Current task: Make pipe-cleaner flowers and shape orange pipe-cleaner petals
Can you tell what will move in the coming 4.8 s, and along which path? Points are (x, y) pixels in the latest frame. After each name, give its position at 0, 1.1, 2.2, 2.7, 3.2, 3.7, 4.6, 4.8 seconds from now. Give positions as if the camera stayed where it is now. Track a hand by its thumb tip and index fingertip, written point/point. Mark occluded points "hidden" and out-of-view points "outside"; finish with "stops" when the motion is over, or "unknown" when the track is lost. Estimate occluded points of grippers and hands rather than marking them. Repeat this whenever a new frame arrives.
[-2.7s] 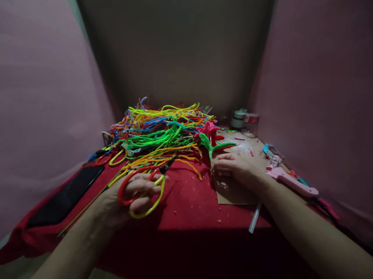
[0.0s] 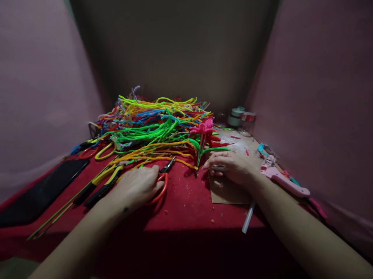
pink and red pipe-cleaner flower sprig with green leaves: (203, 139) (208, 137) (205, 139) (217, 122) (231, 105) (231, 109) (233, 121) (249, 118)
left hand: (162, 179)/(156, 180) (212, 160)/(208, 165) (204, 164)/(199, 171) (226, 146)/(219, 152) (233, 145)/(229, 154) (232, 148)/(228, 154) (226, 156)/(226, 157) (222, 147)/(221, 150)
right hand: (211, 164)/(209, 167) (212, 153)/(212, 162) (212, 163)/(213, 168) (218, 158)/(216, 168) (231, 155)/(222, 163) (228, 163)/(217, 165) (223, 145)/(220, 145) (229, 140)/(223, 145)

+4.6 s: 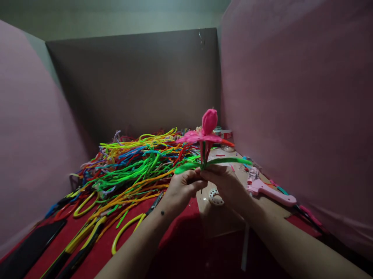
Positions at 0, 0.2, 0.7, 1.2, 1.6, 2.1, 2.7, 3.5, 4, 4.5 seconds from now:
pink and red pipe-cleaner flower sprig with green leaves: (205, 148) (216, 144) (192, 154) (190, 155) (193, 154) (189, 160) (197, 157) (198, 146) (192, 150) (190, 153)
left hand: (207, 183)/(208, 184) (200, 175)/(201, 177) (180, 163)/(176, 149) (185, 166)/(183, 165) (181, 163)/(179, 156) (192, 163)/(189, 168) unknown
right hand: (201, 173)/(198, 174) (205, 167)/(201, 173) (199, 179)/(201, 188) (198, 179)/(201, 185) (198, 177)/(203, 183) (194, 178)/(202, 190) (204, 169)/(209, 177) (207, 166)/(207, 173) (201, 172)/(200, 178) (197, 177)/(198, 183)

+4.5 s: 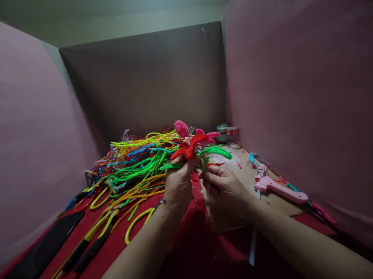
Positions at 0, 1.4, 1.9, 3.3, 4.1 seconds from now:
pink and red pipe-cleaner flower sprig with green leaves: (196, 150) (209, 145) (208, 141) (207, 147) (202, 159)
right hand: (204, 173)/(205, 179) (215, 162)/(215, 165) (215, 160)/(216, 166) (210, 162)/(206, 170) (205, 172)/(204, 178)

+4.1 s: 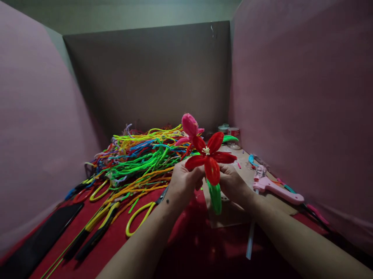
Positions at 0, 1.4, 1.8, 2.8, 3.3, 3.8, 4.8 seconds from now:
pink and red pipe-cleaner flower sprig with green leaves: (205, 157) (205, 147) (212, 144) (214, 141) (215, 141) stops
left hand: (206, 165)/(201, 174) (201, 169)/(203, 163) (190, 164)/(195, 158) (197, 169)/(198, 170) (201, 174)/(206, 175) (202, 175)/(206, 173) (204, 176)/(208, 176)
right hand: (207, 170)/(206, 176) (210, 166)/(212, 173) (215, 160)/(212, 165) (217, 158)/(218, 164) (217, 157)/(215, 164) (219, 155)/(212, 161) (219, 153)/(214, 160)

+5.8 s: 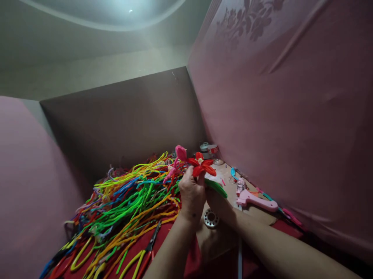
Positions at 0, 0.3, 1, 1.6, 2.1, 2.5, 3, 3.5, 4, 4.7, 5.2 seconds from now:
pink and red pipe-cleaner flower sprig with green leaves: (192, 168) (192, 170) (188, 176) (196, 165) (194, 168) (194, 168) (188, 178) (185, 184) (191, 171) (188, 172) (182, 177)
left hand: (202, 171)/(202, 173) (202, 172)/(202, 180) (202, 178)/(204, 186) (198, 199)/(203, 200) (198, 211)/(202, 212) (200, 214)/(204, 217) (155, 173)/(158, 171) (177, 175)/(178, 177) (150, 170)/(148, 167) (193, 192)/(195, 191) (190, 192)/(194, 201)

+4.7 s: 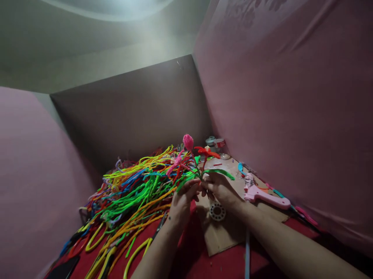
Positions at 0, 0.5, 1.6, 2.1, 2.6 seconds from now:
pink and red pipe-cleaner flower sprig with green leaves: (194, 165) (188, 170) (181, 178) (183, 171) (195, 127)
left hand: (199, 185)/(201, 184) (195, 185)/(199, 194) unknown
right hand: (201, 182)/(202, 190) (194, 193)/(194, 193) (189, 173)/(185, 172) (187, 168)/(186, 167) (194, 127)/(196, 128)

